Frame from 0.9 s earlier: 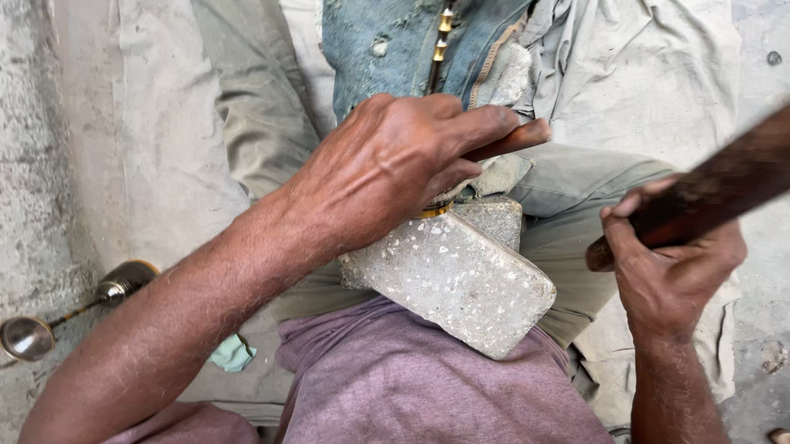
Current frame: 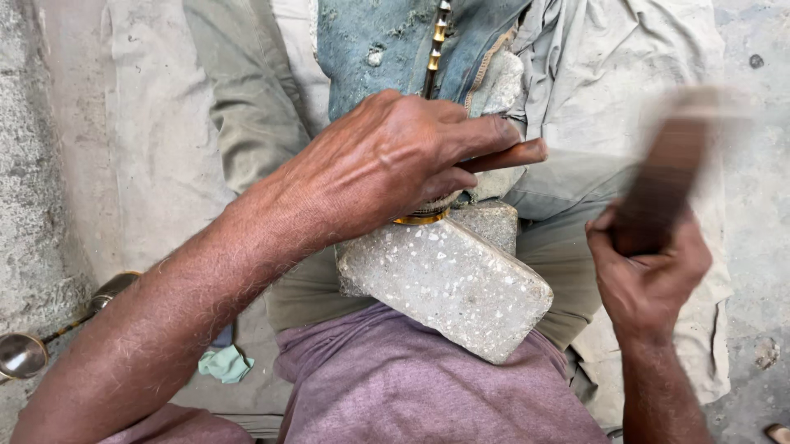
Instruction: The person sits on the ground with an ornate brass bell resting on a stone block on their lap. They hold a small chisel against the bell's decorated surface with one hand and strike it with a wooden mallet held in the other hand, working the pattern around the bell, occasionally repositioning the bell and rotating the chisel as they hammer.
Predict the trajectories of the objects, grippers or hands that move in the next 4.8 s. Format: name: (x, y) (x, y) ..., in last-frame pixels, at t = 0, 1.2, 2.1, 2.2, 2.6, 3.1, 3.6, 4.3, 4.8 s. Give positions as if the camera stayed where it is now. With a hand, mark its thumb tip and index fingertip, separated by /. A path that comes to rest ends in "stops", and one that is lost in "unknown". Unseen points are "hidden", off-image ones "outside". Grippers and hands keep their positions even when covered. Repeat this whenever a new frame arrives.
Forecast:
small chisel with reddish-brown handle: (486, 160) (488, 165) (494, 165) (495, 162) (494, 137) (489, 133) (493, 139) (483, 145) (484, 145)
dark wooden mallet stick: (660, 175) (604, 194) (617, 194) (709, 247) (707, 196) (651, 135) (678, 132) (616, 128) (599, 142)
left hand: (467, 185)/(505, 140) (472, 174)/(502, 150) (484, 173)/(505, 149) (470, 168)/(506, 137) (488, 175)/(497, 125) (485, 169)/(487, 121) (486, 178)/(502, 128) (477, 187)/(488, 127) (484, 187)/(500, 125)
right hand: (601, 224)/(621, 209) (596, 237)/(608, 217) (587, 230)/(612, 220) (612, 225)/(655, 221) (607, 216)/(637, 202) (611, 190)/(625, 176) (609, 180)/(621, 171) (640, 172)/(643, 170) (660, 203)/(658, 184)

